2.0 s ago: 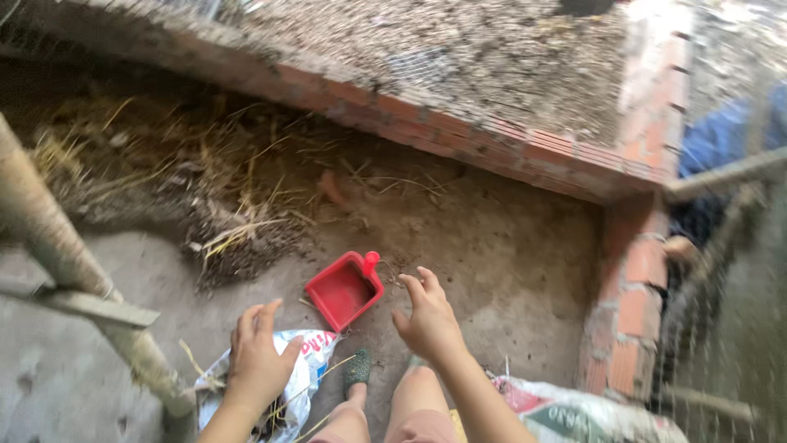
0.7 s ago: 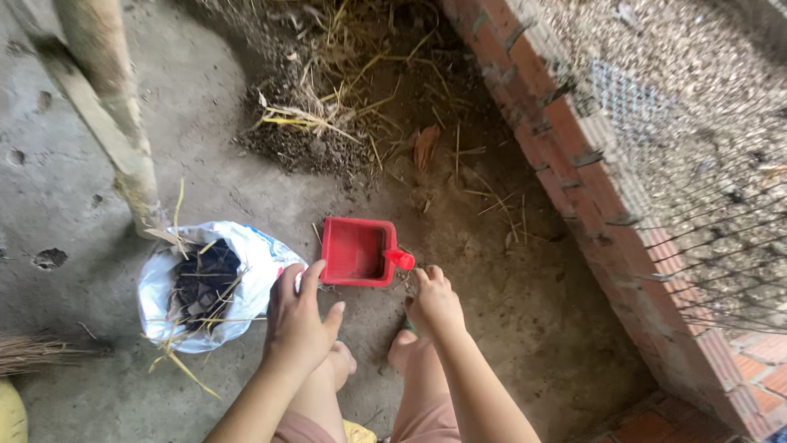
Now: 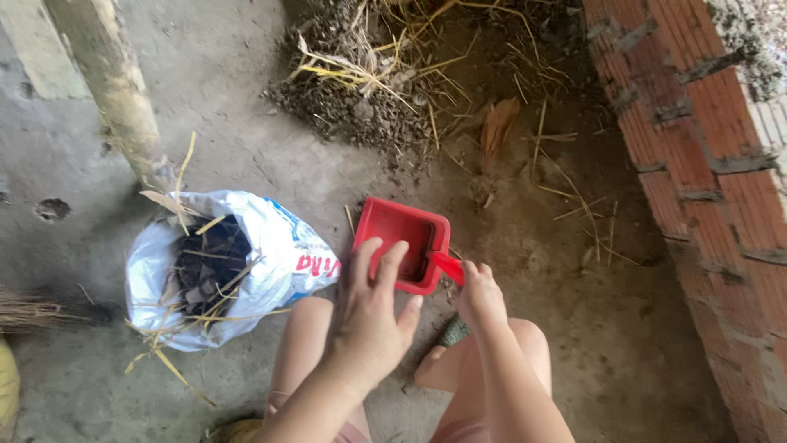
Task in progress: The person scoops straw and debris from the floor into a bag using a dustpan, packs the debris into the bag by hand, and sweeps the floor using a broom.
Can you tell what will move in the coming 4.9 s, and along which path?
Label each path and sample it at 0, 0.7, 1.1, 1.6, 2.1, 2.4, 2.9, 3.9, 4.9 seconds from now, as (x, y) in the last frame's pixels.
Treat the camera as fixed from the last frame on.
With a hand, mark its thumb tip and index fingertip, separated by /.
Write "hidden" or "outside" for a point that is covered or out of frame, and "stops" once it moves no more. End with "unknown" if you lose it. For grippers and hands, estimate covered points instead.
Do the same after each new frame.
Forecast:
red plastic dustpan: (403, 245) (416, 334) hidden outside hidden hidden hidden hidden hidden
left hand: (416, 300)/(397, 244) outside/(350, 359) unknown
right hand: (457, 287)/(463, 264) outside unknown

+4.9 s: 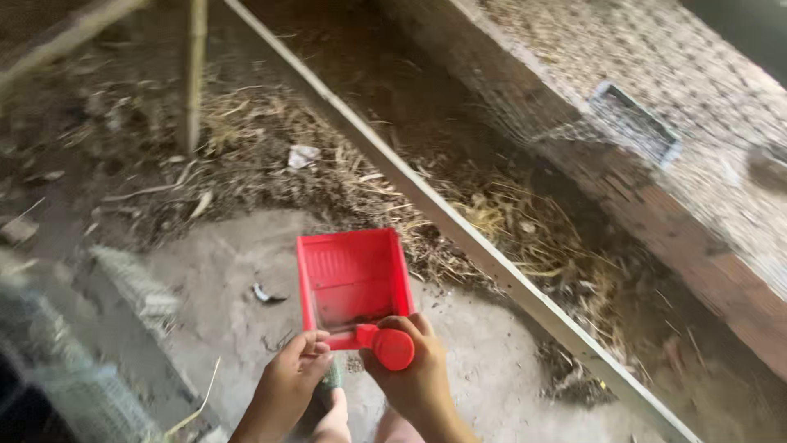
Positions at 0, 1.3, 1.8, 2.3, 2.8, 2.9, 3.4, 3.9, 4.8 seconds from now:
red plastic dustpan: (355, 288) (346, 112) (370, 212) (362, 306) (359, 306) (356, 305) (347, 293) (365, 274) (368, 217)
left hand: (326, 358)/(326, 339) (328, 173)/(348, 171) (322, 278)/(348, 276) (289, 304)/(329, 306) (316, 296)/(348, 304) (317, 302)/(346, 311) (325, 307)/(338, 312) (349, 277)/(355, 282) (346, 233)/(358, 238)
right hand: (365, 351)/(379, 329) (314, 137)/(343, 138) (326, 254)/(346, 287) (333, 335)/(346, 351) (337, 317)/(345, 329) (336, 315)/(342, 327) (334, 298)/(340, 310) (349, 266)/(355, 275) (344, 234)/(356, 240)

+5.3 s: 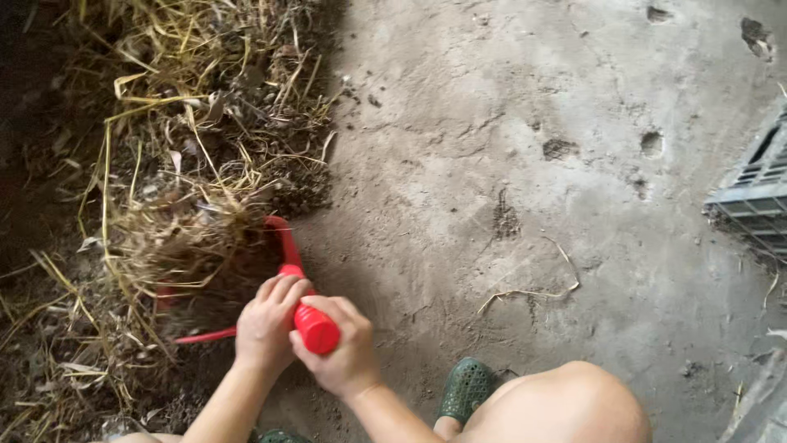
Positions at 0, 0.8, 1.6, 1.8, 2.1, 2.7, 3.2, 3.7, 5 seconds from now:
red plastic dustpan: (240, 281) (419, 232) hidden hidden hidden hidden hidden hidden hidden
left hand: (305, 319)/(308, 285) (459, 364)/(478, 267) unknown
right hand: (291, 334)/(305, 298) (627, 406)/(662, 334) unknown

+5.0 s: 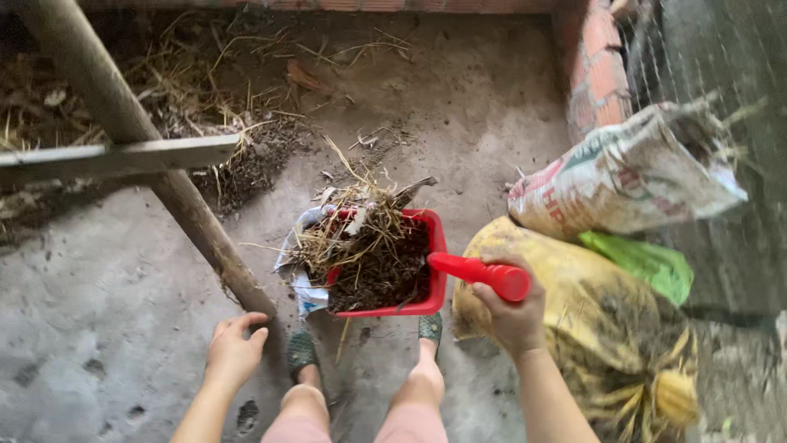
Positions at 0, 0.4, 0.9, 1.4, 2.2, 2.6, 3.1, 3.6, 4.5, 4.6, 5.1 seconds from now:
red plastic dustpan: (384, 262) (373, 242) (374, 225) (363, 226) (361, 253) (364, 242) (195, 351) outside (139, 440) outside outside
white and blue plastic bag: (307, 258) (307, 258) (320, 269) (319, 272) (327, 265) (341, 259) stops
left hand: (265, 330)/(262, 317) (301, 336)/(296, 329) (315, 309)/(301, 314) (334, 302)/(334, 310) (339, 335)/(336, 336) (335, 342)/(329, 342) (256, 362)/(249, 364) (105, 420)/(55, 409) outside/(211, 438) outside/(228, 442) outside
right hand: (477, 288)/(489, 266) (434, 245)/(435, 224) (403, 248)/(397, 230) (369, 275)/(355, 258) (314, 292)/(317, 279) (317, 286)/(315, 269) (213, 312)/(225, 291) outside/(10, 378) outside outside outside

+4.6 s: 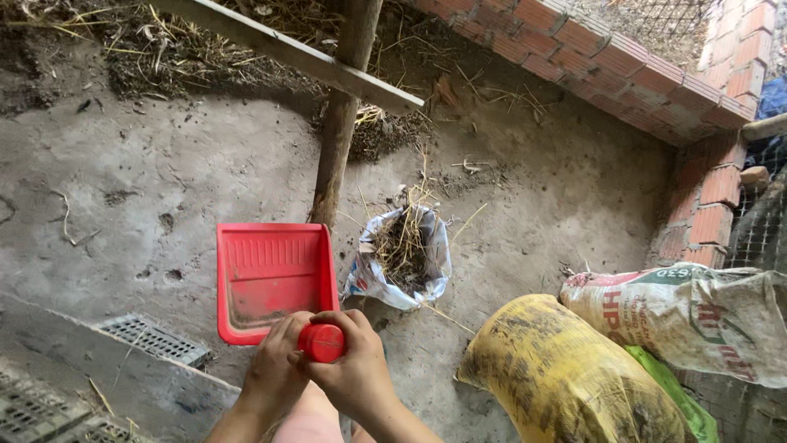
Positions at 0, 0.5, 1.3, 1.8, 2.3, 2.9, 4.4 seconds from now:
red plastic dustpan: (277, 283) (183, 263) outside outside outside outside outside
left hand: (318, 346)/(313, 320) (245, 323)/(245, 299) (32, 205)/(5, 174) (3, 134)/outside outside outside outside
right hand: (295, 360)/(315, 327) (216, 333)/(239, 294) outside outside outside outside outside

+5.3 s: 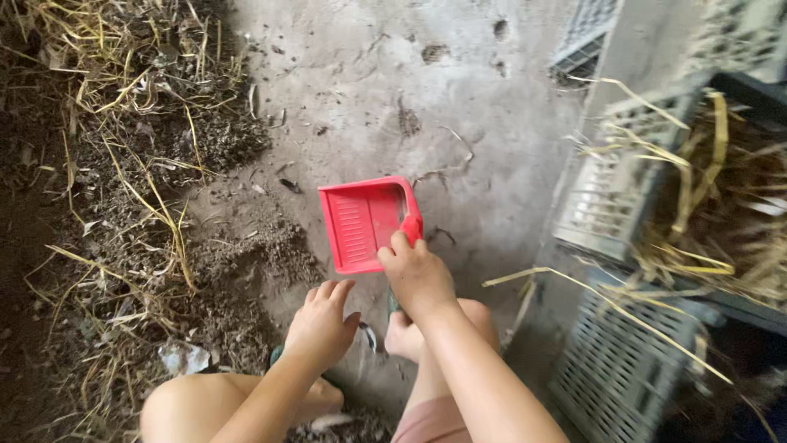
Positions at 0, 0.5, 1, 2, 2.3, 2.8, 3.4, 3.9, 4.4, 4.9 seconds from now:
red plastic dustpan: (369, 225) (323, 215) (295, 228) (205, 281) (168, 309) (146, 335) (162, 339) (116, 311) (130, 273) (245, 57)
left hand: (356, 318)/(349, 282) (344, 264)/(333, 230) (345, 239)/(341, 224) (246, 280)/(248, 268) (205, 306)/(204, 292) (192, 324)/(175, 317) (238, 314)/(223, 303) (209, 298)/(192, 283) (285, 320)/(271, 282) (480, 302)/(484, 212)
right hand: (394, 266)/(390, 259) (344, 249)/(339, 236) (336, 257)/(320, 245) (239, 305)/(223, 303) (186, 336)/(168, 331) (180, 351)/(158, 346) (226, 331)/(209, 320) (192, 323)/(172, 311) (237, 359)/(224, 330) unknown

